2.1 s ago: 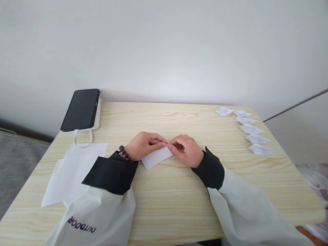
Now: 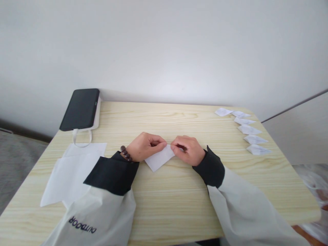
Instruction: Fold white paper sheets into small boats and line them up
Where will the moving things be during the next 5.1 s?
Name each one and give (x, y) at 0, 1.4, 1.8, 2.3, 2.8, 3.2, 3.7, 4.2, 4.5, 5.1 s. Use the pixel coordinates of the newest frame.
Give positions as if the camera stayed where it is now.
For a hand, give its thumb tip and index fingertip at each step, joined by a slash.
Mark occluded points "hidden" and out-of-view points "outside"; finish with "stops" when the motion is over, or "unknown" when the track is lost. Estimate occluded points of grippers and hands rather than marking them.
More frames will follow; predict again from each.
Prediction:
white folded paper: (160, 156) (164, 152) (165, 154) (173, 155) (172, 151) (169, 142) (168, 140) (167, 138) (167, 137) (167, 135)
left hand: (168, 146)/(167, 150) (163, 143)/(166, 140) (163, 142)/(168, 143) (162, 143)/(169, 140) (164, 143)/(167, 139) (161, 139)/(163, 136) (165, 143)/(164, 135) (165, 143)/(163, 134) (164, 142)/(164, 134) (162, 139)/(163, 132)
right hand: (171, 148)/(172, 152) (178, 141)/(179, 146) (177, 139)/(179, 142) (176, 143)/(176, 138) (174, 144)/(178, 143) (173, 152)/(175, 145) (175, 146)/(174, 146) (172, 154)/(172, 149) (172, 150)/(172, 149) (174, 147)/(174, 148)

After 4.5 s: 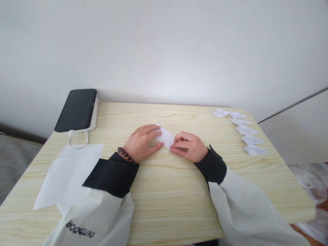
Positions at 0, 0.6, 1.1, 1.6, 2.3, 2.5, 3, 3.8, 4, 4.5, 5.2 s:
left hand: (162, 143)/(162, 135) (161, 140)/(162, 133) (166, 142)/(166, 142) (164, 140)/(165, 142) (166, 145)/(172, 139) (167, 145)/(171, 143) stops
right hand: (171, 150)/(171, 150) (172, 147)/(173, 149) (174, 141)/(174, 143) (175, 139)/(175, 140) (176, 135)/(179, 139) (176, 136)/(180, 139) (176, 136)/(179, 139) (177, 136)/(179, 138) (177, 135)/(180, 138) (179, 138)/(179, 134) (183, 138)/(179, 133)

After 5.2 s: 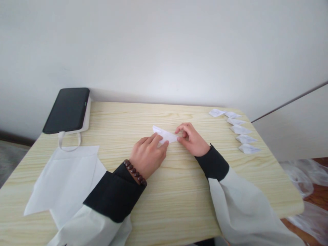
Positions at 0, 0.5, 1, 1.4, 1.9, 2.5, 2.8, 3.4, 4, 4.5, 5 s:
left hand: (166, 147)/(167, 145) (162, 143)/(161, 141) (161, 143)/(161, 137) (159, 140)/(162, 134) (160, 140)/(158, 132) (158, 138)/(156, 128) (157, 138)/(156, 126) (159, 139)/(157, 125) (159, 141)/(159, 129) (160, 141)/(160, 131) (159, 138)/(159, 129)
right hand: (180, 138)/(177, 134) (169, 144)/(173, 138) (170, 145)/(174, 136) (168, 143)/(172, 135) (169, 143)/(170, 135) (169, 143)/(173, 137) (169, 144)/(173, 137) (169, 144)/(173, 137) (170, 142)/(170, 134) (172, 141)/(172, 134) (174, 138)/(172, 136)

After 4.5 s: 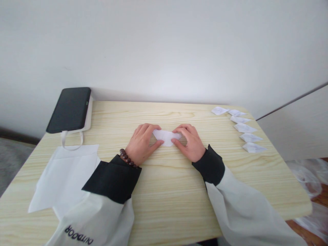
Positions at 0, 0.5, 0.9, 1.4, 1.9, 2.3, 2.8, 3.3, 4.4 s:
left hand: (161, 140)/(160, 130) (159, 136)/(160, 128) (162, 140)/(165, 134) (161, 140)/(164, 133) (159, 136)/(161, 136) (161, 137)/(160, 138) (160, 138)/(163, 136) (158, 137)/(157, 134) (156, 141)/(155, 135)

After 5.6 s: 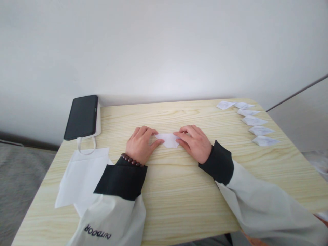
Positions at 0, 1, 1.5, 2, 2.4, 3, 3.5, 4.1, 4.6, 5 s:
left hand: (161, 139)/(157, 135) (163, 138)/(163, 137) (163, 137)/(163, 137) (159, 143)/(166, 140) (159, 145)/(168, 139) (155, 144)/(160, 141) (162, 138)/(162, 132) (166, 142)/(166, 138) (167, 146)/(165, 140) (168, 146)/(166, 143)
right hand: (177, 140)/(174, 135) (177, 139)/(172, 135) (177, 138)/(172, 136) (180, 142)/(176, 141) (183, 143)/(177, 140) (186, 141)/(181, 139) (176, 139)/(176, 138) (181, 138)/(179, 138) (178, 142)/(179, 142) (179, 144)/(176, 144)

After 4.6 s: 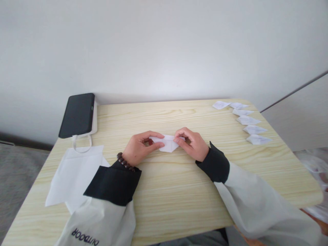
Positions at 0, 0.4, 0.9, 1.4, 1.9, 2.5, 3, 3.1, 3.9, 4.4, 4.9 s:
white folded paper: (168, 143) (168, 144) (169, 145) (167, 141) (166, 144) (167, 139) (166, 137) (165, 136) stops
left hand: (164, 143)/(162, 139) (165, 144)/(163, 141) (160, 143)/(165, 145) (163, 140)/(162, 132) (163, 142)/(166, 141) (160, 137)/(159, 136) (157, 141)/(161, 140) (157, 141)/(161, 140) (152, 139)/(156, 140) (150, 138)/(153, 139) (156, 138)/(158, 139)
right hand: (175, 140)/(175, 140) (176, 142)/(172, 141) (181, 143)/(175, 146) (177, 139)/(174, 131) (173, 141)/(173, 142) (178, 136)/(174, 139) (178, 142)/(172, 141) (176, 143)/(172, 140) (177, 139)/(173, 140) (178, 138)/(175, 139) (176, 137)/(173, 137)

